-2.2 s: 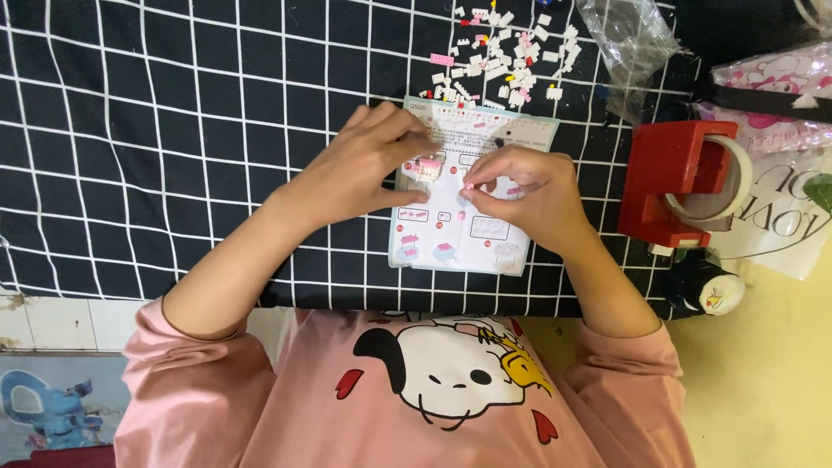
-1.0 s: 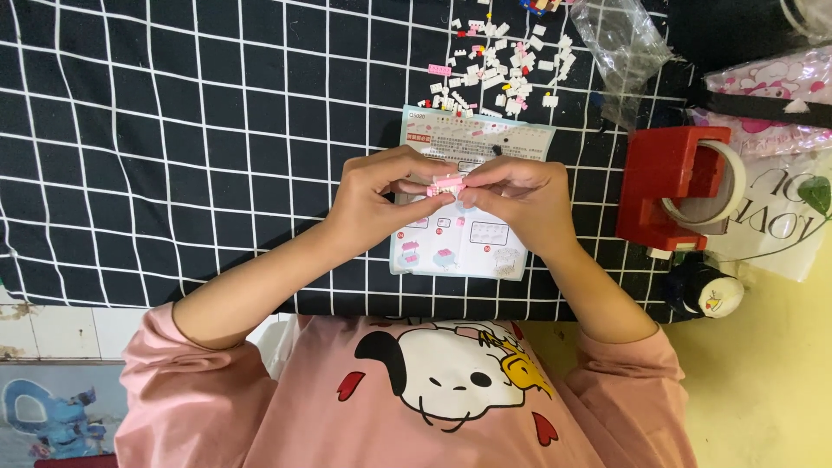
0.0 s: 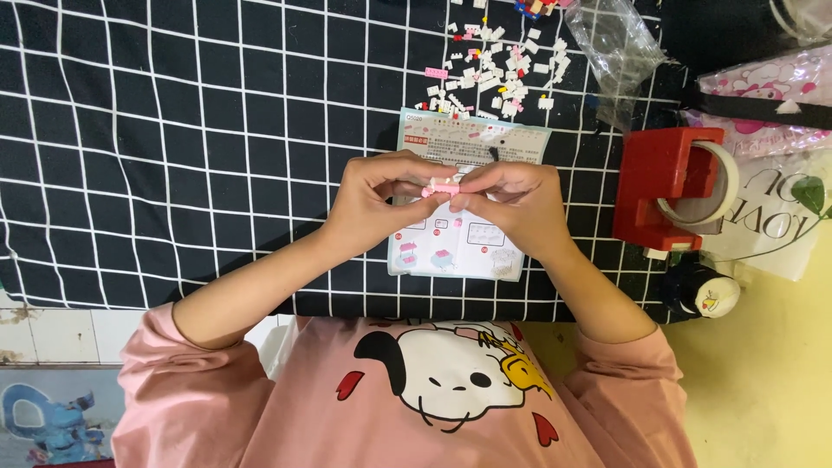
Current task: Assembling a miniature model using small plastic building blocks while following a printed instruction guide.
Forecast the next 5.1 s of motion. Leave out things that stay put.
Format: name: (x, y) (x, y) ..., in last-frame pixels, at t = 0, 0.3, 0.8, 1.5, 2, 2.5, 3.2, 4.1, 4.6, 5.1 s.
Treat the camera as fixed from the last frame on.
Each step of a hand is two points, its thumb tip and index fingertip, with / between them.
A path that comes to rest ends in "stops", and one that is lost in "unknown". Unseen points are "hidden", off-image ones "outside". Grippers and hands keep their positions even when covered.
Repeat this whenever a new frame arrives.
pink and white block assembly: (442, 187) (449, 166) (427, 137) (449, 174) (450, 175) (447, 169) (453, 186) (459, 185) (458, 188) (458, 193)
left hand: (447, 203)/(453, 171) (443, 178)/(451, 144) (428, 154)/(426, 114) (450, 192)/(454, 152) (448, 195)/(453, 158) (446, 186)/(450, 155) (447, 201)/(452, 163) (450, 205)/(456, 165) (449, 209)/(452, 169) (451, 214)/(455, 175)
right hand: (451, 205)/(458, 189) (460, 188)/(465, 169) (459, 192)/(455, 186) (472, 177)/(461, 190) (472, 178)/(460, 188) (468, 182)/(464, 173) (468, 185)/(462, 191) (474, 196)/(465, 196) (472, 205)/(460, 201) (485, 207)/(465, 203)

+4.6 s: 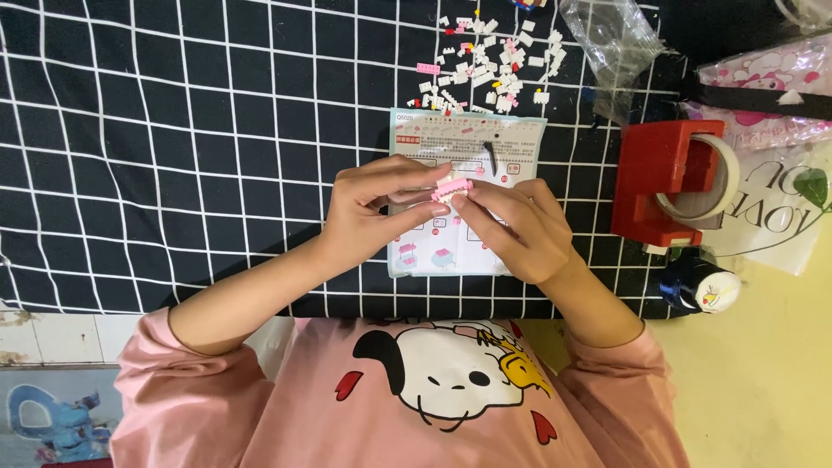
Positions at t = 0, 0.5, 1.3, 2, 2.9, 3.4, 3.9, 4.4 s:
pink and white block assembly: (451, 189) (452, 194) (448, 199) (448, 201) (449, 208) (438, 195) (426, 180) (436, 187)
tiny white brick: hidden hidden (470, 217) (470, 215) (472, 210) (470, 189) (449, 181) hidden
left hand: (443, 210)/(445, 169) (445, 215)/(448, 176) (439, 222)/(440, 179) (439, 225)/(439, 180) (445, 234)/(442, 190) (444, 220)/(433, 188) (438, 195)/(421, 173) (445, 199)/(431, 173)
right hand: (466, 206)/(453, 202) (479, 207)/(459, 204) (485, 215)/(475, 220) (485, 213)/(477, 215) (479, 213)/(478, 205) (478, 194)/(475, 180) (462, 193)/(456, 177) (461, 193)/(452, 184)

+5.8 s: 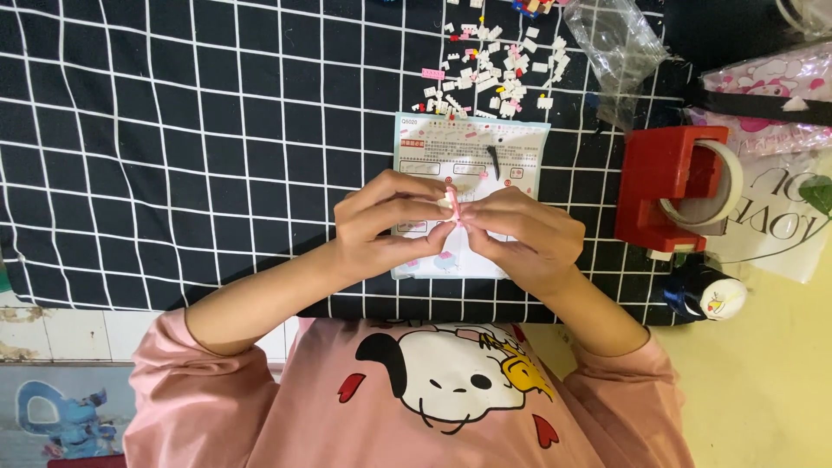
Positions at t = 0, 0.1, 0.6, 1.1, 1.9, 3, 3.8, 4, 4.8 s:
pink and white block assembly: (450, 203) (450, 204) (449, 207) (449, 205) (445, 165) (446, 174) (429, 223) (429, 227) (427, 214)
left hand: (455, 221)/(454, 211) (454, 223)/(450, 212) (449, 225)/(445, 214) (448, 222)/(444, 213) (455, 184)/(435, 174) (449, 195)/(434, 180) (433, 237)/(406, 234) (426, 240)/(401, 243) (431, 235)/(396, 222)
right hand: (466, 217)/(464, 218) (467, 220)/(465, 220) (464, 223)/(464, 223) (468, 221)/(474, 216) (456, 176)/(473, 170) (452, 193)/(468, 177) (491, 279)/(468, 256) (480, 279)/(469, 264) (482, 255)/(462, 232)

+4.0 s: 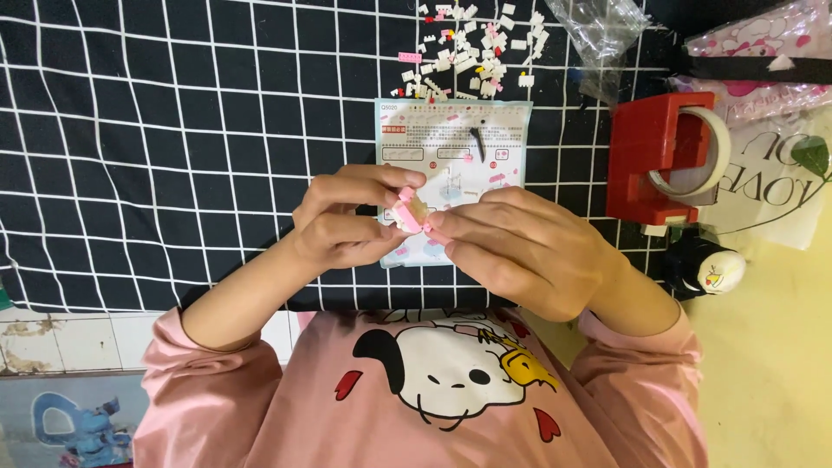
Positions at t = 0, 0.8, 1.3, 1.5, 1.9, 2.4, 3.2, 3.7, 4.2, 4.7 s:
pink and white block assembly: (408, 213) (405, 199) (405, 203) (407, 213) (405, 213) (404, 192) (379, 133) (379, 101) (414, 140) (437, 160)
tiny white brick: hidden hidden (432, 169) (432, 169) (432, 169) (432, 169) (432, 169) (432, 166) (454, 166) (441, 171)
left hand: (408, 227)/(381, 231) (412, 222)/(373, 210) (411, 221)/(377, 218) (405, 220)/(383, 233) (408, 224)/(380, 235) (415, 217)/(370, 199) (382, 151)/(362, 136) (360, 102)/(366, 89) (392, 143)/(411, 121) (421, 167)/(431, 147)
right hand: (463, 264)/(450, 249) (463, 238)/(441, 216) (469, 245)/(439, 220) (468, 250)/(440, 229) (457, 245)/(437, 224) (437, 205)/(435, 201) (498, 133)/(498, 108) (442, 183)/(437, 171) (464, 163)/(461, 158) (462, 164)/(450, 166)

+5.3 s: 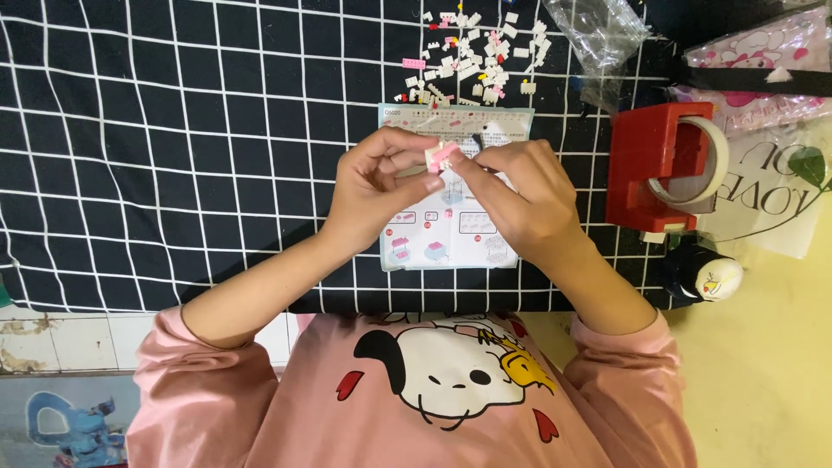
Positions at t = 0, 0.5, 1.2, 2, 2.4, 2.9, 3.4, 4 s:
pink and white block assembly: (441, 157) (441, 158) (436, 160) (441, 169) (439, 168) (402, 117) (412, 130) (426, 150)
left hand: (441, 184)/(436, 144) (445, 183)/(436, 142) (441, 180)/(433, 141) (439, 188)/(437, 148) (438, 185)/(437, 149) (407, 128)/(398, 109) (425, 142)/(418, 96) (440, 163)/(434, 140)
right hand: (464, 161)/(459, 168) (461, 164)/(455, 169) (460, 167)/(459, 165) (452, 182)/(465, 165) (452, 180)/(463, 168) (530, 119)/(555, 88) (506, 145)/(500, 143) (489, 146)/(482, 147)

